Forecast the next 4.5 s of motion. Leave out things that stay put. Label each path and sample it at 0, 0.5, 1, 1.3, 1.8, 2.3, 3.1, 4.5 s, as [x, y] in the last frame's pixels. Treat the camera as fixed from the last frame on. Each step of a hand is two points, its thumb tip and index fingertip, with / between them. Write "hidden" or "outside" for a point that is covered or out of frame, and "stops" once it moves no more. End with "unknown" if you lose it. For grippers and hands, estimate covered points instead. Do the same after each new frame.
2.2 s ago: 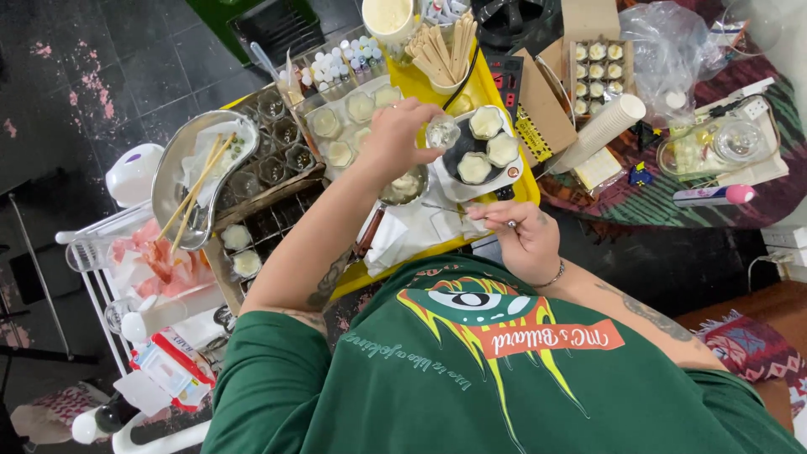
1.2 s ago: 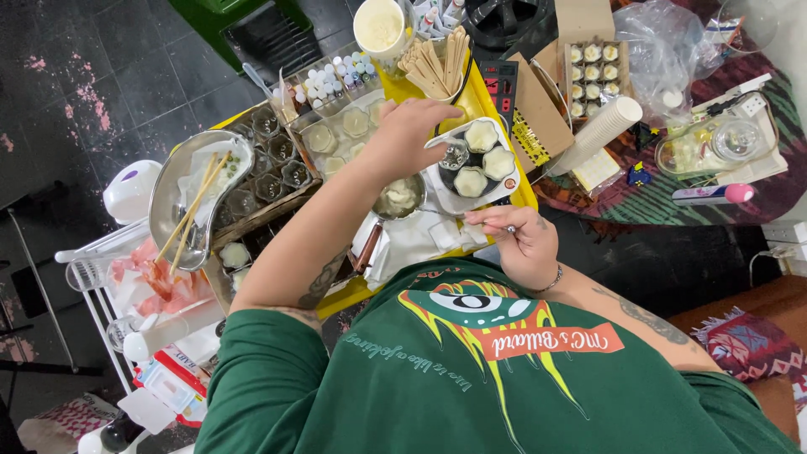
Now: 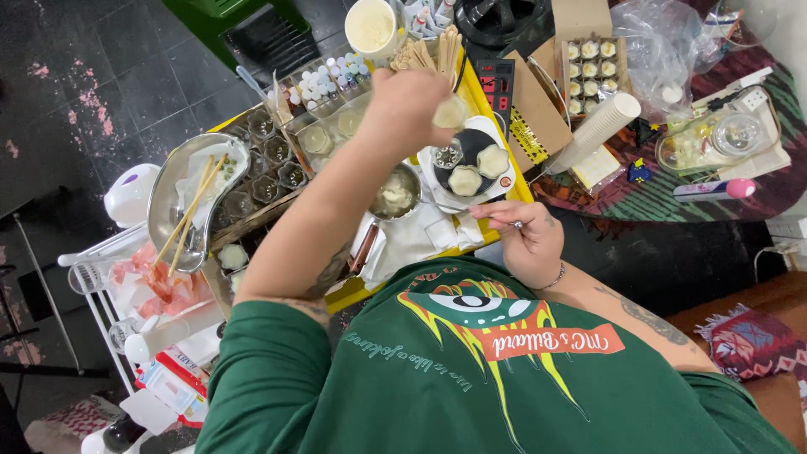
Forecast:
thin metal spatula: [472, 214] [483, 190] [486, 196] [487, 197] [438, 247] [419, 254] [404, 255] [406, 240]
small hexagonal glass jar: [450, 115] [382, 233] [425, 244] [418, 244] [410, 248] [403, 250] stops
left hand: [446, 139]/[441, 103] [390, 255]/[377, 218] [425, 259]/[416, 244] [430, 263]/[404, 233] [415, 264]/[397, 238] stops
right hand: [495, 219]/[502, 217] [515, 195]/[527, 190] [516, 198]/[527, 193] [518, 200]/[529, 195] [447, 244]/[451, 239] [427, 252]/[424, 250] [414, 252]/[411, 252] [417, 229]/[421, 229]

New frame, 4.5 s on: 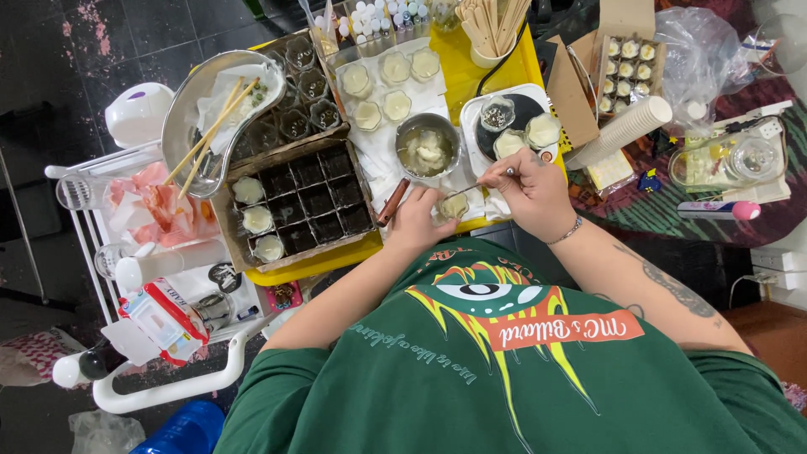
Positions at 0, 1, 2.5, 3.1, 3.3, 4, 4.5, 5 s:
thin metal spatula: [478, 185] [475, 197] [488, 197] [499, 198] [500, 199] [504, 199] [521, 197] [507, 198]
small hexagonal glass jar: [453, 204] [453, 204] [453, 203] [461, 199] [463, 199] [458, 205] [466, 210] [468, 209]
left hand: [455, 221]/[442, 197] [457, 220]/[442, 196] [457, 220]/[443, 195] [468, 215]/[454, 186] [469, 218]/[456, 184] [465, 220]/[454, 191] [472, 228]/[457, 196] [474, 223]/[461, 193]
right hand: [492, 175]/[497, 176] [482, 202]/[493, 200] [500, 198]/[511, 196] [509, 200]/[519, 200] [512, 199]/[523, 200] [519, 199]/[529, 198] [545, 196]/[561, 193] [527, 196]/[540, 194]

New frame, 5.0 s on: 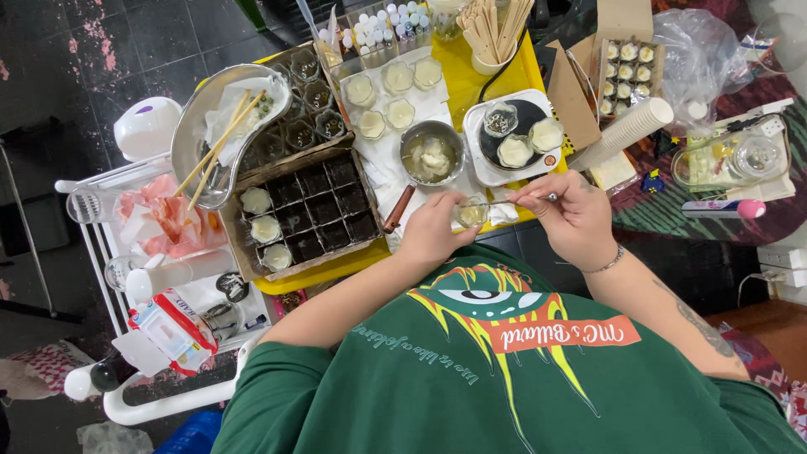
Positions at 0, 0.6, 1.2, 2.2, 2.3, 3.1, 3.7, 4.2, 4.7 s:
thin metal spatula: [508, 202] [503, 203] [501, 202] [508, 201] [508, 198] [507, 201] [500, 181] [475, 161] [487, 152]
small hexagonal glass jar: [470, 213] [474, 210] [476, 212] [468, 212] [468, 212] [466, 213] [437, 185] [435, 160] hidden
left hand: [476, 227]/[462, 198] [477, 231]/[461, 193] [466, 230]/[477, 198] [472, 228]/[461, 197] [471, 229]/[459, 198] [472, 228]/[459, 198] [448, 204]/[431, 170] [424, 184]/[414, 160] [421, 178]/[415, 151]
right hand: [527, 200]/[540, 198] [512, 204]/[518, 200] [514, 200]/[522, 197] [524, 198]/[532, 196] [526, 195]/[538, 192] [526, 199]/[536, 196] [527, 179]/[542, 174] [490, 159]/[498, 157] [509, 151]/[519, 148]

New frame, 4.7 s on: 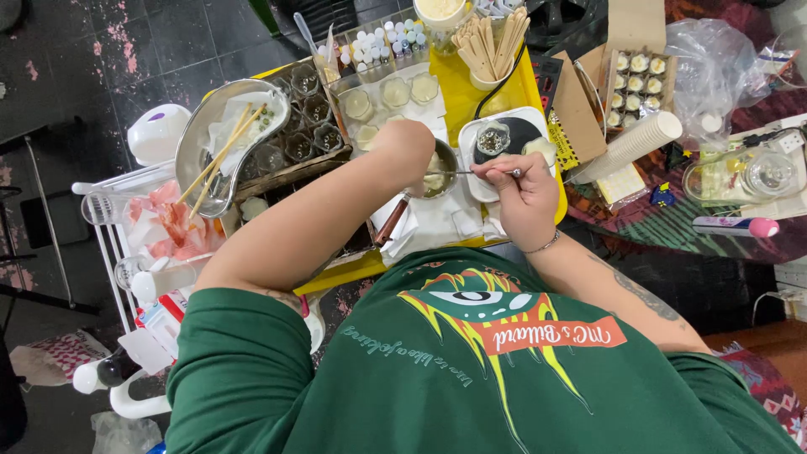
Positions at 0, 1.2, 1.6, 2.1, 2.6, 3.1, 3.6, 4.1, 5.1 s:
thin metal spatula: [470, 172] [481, 165] [493, 156] [485, 162] [483, 166] [471, 172] [482, 161] [515, 148] [480, 213]
small hexagonal glass jar: hidden hidden hidden hidden hidden hidden [422, 166] [432, 149] [459, 103]
left hand: [410, 193]/[405, 166] [401, 187]/[409, 164] [398, 177]/[406, 161] [417, 154]/[418, 156] [423, 152]/[424, 152] [402, 174]/[411, 158] [406, 195]/[395, 163] [458, 232]/[457, 218] [462, 124]/[447, 85]
right hand: [492, 172]/[501, 169] [510, 162]/[521, 158] [524, 148]/[533, 148] [512, 162]/[524, 159] [503, 166]/[514, 164] [491, 171]/[501, 170] [512, 161]/[526, 164] [545, 146]/[561, 151] [495, 221]/[502, 221]

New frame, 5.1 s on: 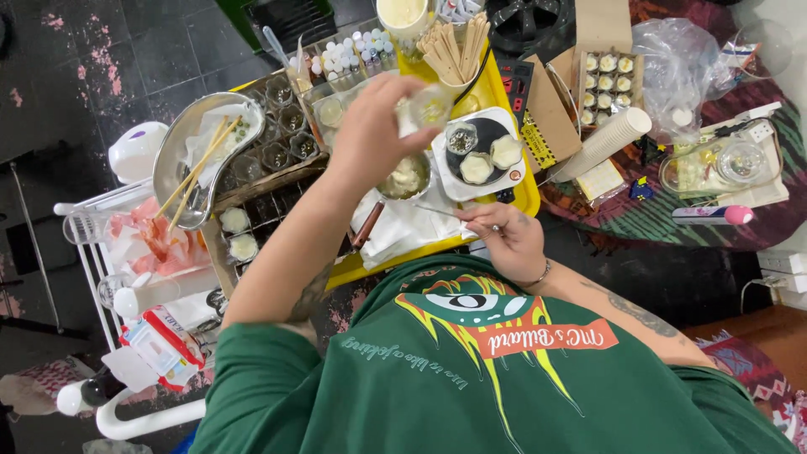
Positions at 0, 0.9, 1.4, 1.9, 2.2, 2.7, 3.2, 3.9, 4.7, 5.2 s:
thin metal spatula: [458, 217] [438, 209] [438, 208] [449, 213] [512, 229] [537, 225] [558, 220] [512, 224] [456, 238] [442, 234]
small hexagonal glass jar: [426, 110] [479, 131] [476, 135] [483, 128] stops
small hexagonal glass jar: [477, 168] [477, 168] [477, 168] [477, 168] [477, 168] [467, 168] [442, 214] [433, 236] [435, 238] [421, 233]
left hand: [433, 130]/[417, 93] [469, 145]/[483, 117] [469, 151]/[485, 119] [459, 164]/[467, 133] [453, 191]/[463, 153] [450, 192]/[457, 163] [431, 239]/[437, 207] [432, 254]/[427, 224] [443, 246]/[425, 222] [438, 237]/[419, 215]
right hand: [474, 224]/[480, 224] [457, 220]/[462, 219] [458, 218]/[463, 217] [463, 226]/[469, 220] [512, 230]/[517, 231] [567, 234]/[583, 232] [597, 225]/[613, 224] [539, 223]/[550, 218] [469, 239]/[467, 234] [461, 233]/[453, 233]

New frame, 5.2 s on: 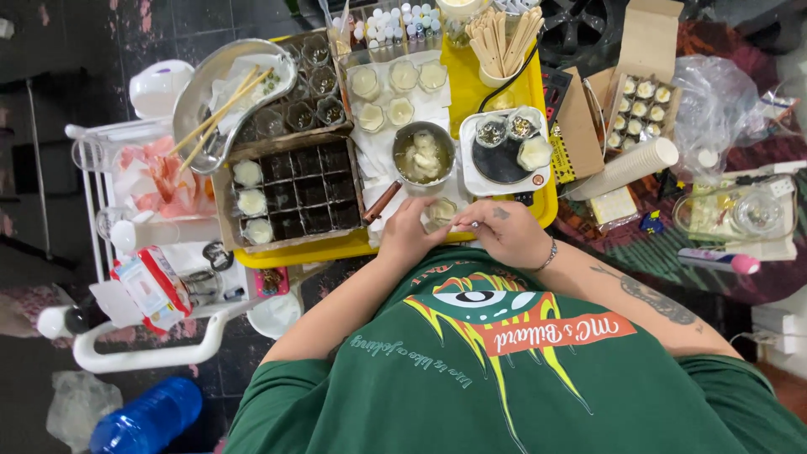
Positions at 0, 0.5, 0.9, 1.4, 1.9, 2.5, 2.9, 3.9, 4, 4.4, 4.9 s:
thin metal spatula: [455, 222] [469, 215] [469, 218] [482, 220] [467, 210] [445, 159] [458, 155] [476, 154] [485, 150] [505, 152] [504, 160]
small hexagonal glass jar: [439, 214] [436, 207] [435, 208] [439, 214] [421, 197] [408, 149] hidden hidden hidden hidden hidden
left hand: [448, 226]/[433, 201] [449, 223]/[432, 195] [442, 224]/[428, 197] [445, 229]/[433, 201] [429, 216]/[419, 180] [406, 173]/[395, 143] [404, 173]/[398, 142] [411, 165]/[392, 138] [417, 172]/[397, 145] [458, 230]/[455, 201] [438, 208]/[440, 204]
right hand: [474, 225]/[468, 222] [479, 219]/[485, 216] [481, 221]/[489, 220] [502, 221]/[510, 220] [488, 212]/[497, 210] [459, 159]/[467, 158] [478, 156]/[490, 155] [500, 156]/[512, 160] [508, 155]/[521, 158] [531, 157]/[544, 159] [529, 164]/[542, 169]

